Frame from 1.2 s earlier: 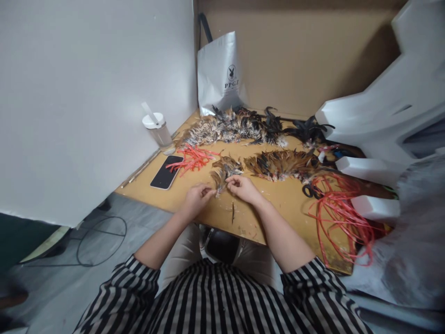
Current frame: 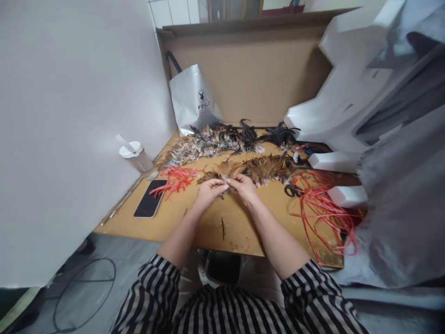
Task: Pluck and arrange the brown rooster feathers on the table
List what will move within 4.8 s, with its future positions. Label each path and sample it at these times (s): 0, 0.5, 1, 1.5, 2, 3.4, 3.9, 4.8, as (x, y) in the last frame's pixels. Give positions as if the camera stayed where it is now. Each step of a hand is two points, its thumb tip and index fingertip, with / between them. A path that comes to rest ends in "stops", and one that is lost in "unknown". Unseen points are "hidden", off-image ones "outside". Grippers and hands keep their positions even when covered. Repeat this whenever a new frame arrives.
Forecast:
right hand: (227, 179)/(231, 182) (223, 183)/(224, 185) (224, 185)/(227, 186) (222, 185)/(222, 186) (221, 186)/(224, 187) (223, 182)/(226, 185) stops

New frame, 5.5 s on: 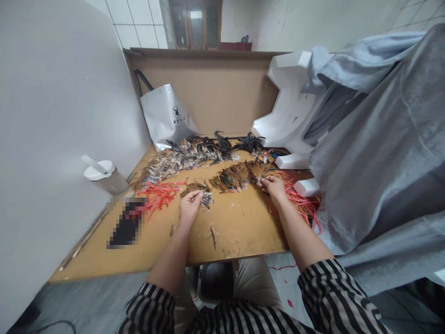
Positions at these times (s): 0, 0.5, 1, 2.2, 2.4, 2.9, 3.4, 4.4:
left hand: (203, 195)/(203, 192) (205, 195)/(205, 194) (204, 195)/(204, 193) (194, 192)/(196, 191) (182, 189)/(185, 193) (177, 189)/(180, 197) (186, 189)/(188, 198) (188, 189)/(191, 195)
right hand: (260, 178)/(263, 182) (261, 184)/(261, 186) (272, 178)/(271, 175) (266, 171)/(264, 166) (230, 181)/(227, 180) (202, 197)/(202, 199) (194, 198)/(195, 200) (203, 200)/(204, 202)

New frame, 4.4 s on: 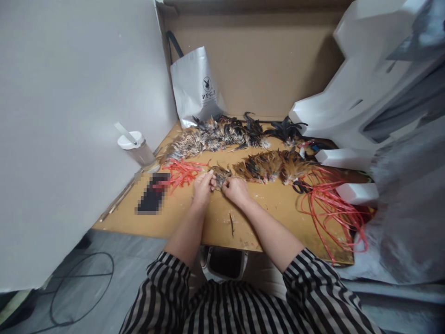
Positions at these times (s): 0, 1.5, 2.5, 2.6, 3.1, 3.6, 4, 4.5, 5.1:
small bunch of brown feathers with grey bases: (212, 176) (226, 170) (227, 174) (226, 170) (225, 173) (223, 173) (213, 171) (223, 171) (228, 169)
left hand: (212, 172)/(214, 178) (230, 183)/(227, 183) (227, 182)/(224, 183) (225, 180)/(223, 182) (225, 181)/(222, 182) (225, 180)/(223, 182) (221, 176)/(219, 179) (224, 182)/(225, 184) (226, 180)/(227, 181)
right hand: (225, 185)/(225, 187) (229, 178)/(230, 179) (229, 179)/(230, 179) (229, 179)/(230, 180) (227, 181)/(227, 182) (226, 182)/(227, 182) (230, 182)/(229, 179) (228, 179)/(227, 178) (228, 176)/(232, 179)

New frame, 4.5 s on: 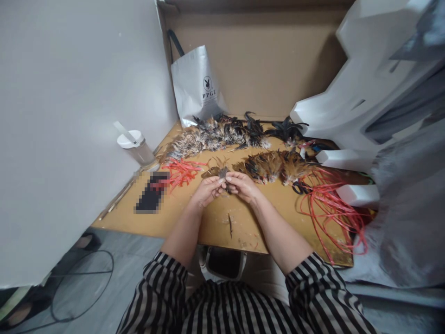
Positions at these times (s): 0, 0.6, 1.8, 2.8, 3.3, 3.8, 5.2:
right hand: (227, 179)/(226, 178) (227, 176)/(231, 179) (227, 178)/(231, 180) (226, 178)/(230, 180) (227, 177)/(230, 179) (227, 178)/(228, 178) (227, 179)/(234, 182)

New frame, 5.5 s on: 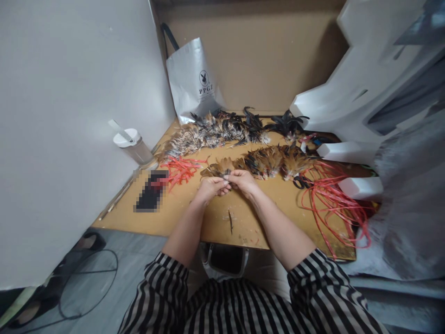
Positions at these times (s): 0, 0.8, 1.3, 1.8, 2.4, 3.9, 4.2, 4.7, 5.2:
small bunch of brown feathers with grey bases: (226, 168) (216, 165) (216, 165) (204, 163) (206, 166) (214, 169) (216, 171) (217, 167) (221, 165)
left hand: (229, 182)/(229, 186) (220, 176)/(221, 175) (221, 176)/(221, 177) (211, 170)/(210, 170) (213, 174)/(213, 173) (217, 178)/(216, 177) (218, 180)/(218, 177) (221, 178)/(222, 178) (222, 180)/(222, 180)
right hand: (225, 176)/(231, 180) (221, 180)/(220, 174) (223, 179)/(221, 176) (226, 178)/(227, 179) (229, 177)/(228, 180) (222, 183)/(222, 185) (224, 186)/(224, 188) (223, 175)/(223, 175) (223, 176)/(224, 176)

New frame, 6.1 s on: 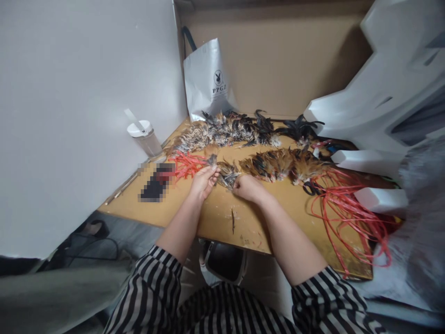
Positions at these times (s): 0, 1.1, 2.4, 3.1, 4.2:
small bunch of brown feathers with grey bases: (211, 158) (229, 163) (208, 158) (221, 160) (222, 159)
left hand: (217, 168)/(217, 168) (229, 178)/(230, 178) (214, 167)/(214, 166) (225, 174)/(225, 174) (226, 173)/(226, 172)
right hand: (237, 190)/(236, 192) (230, 172)/(234, 173) (233, 177)/(229, 175) (235, 171)/(231, 172) (231, 169)/(231, 171)

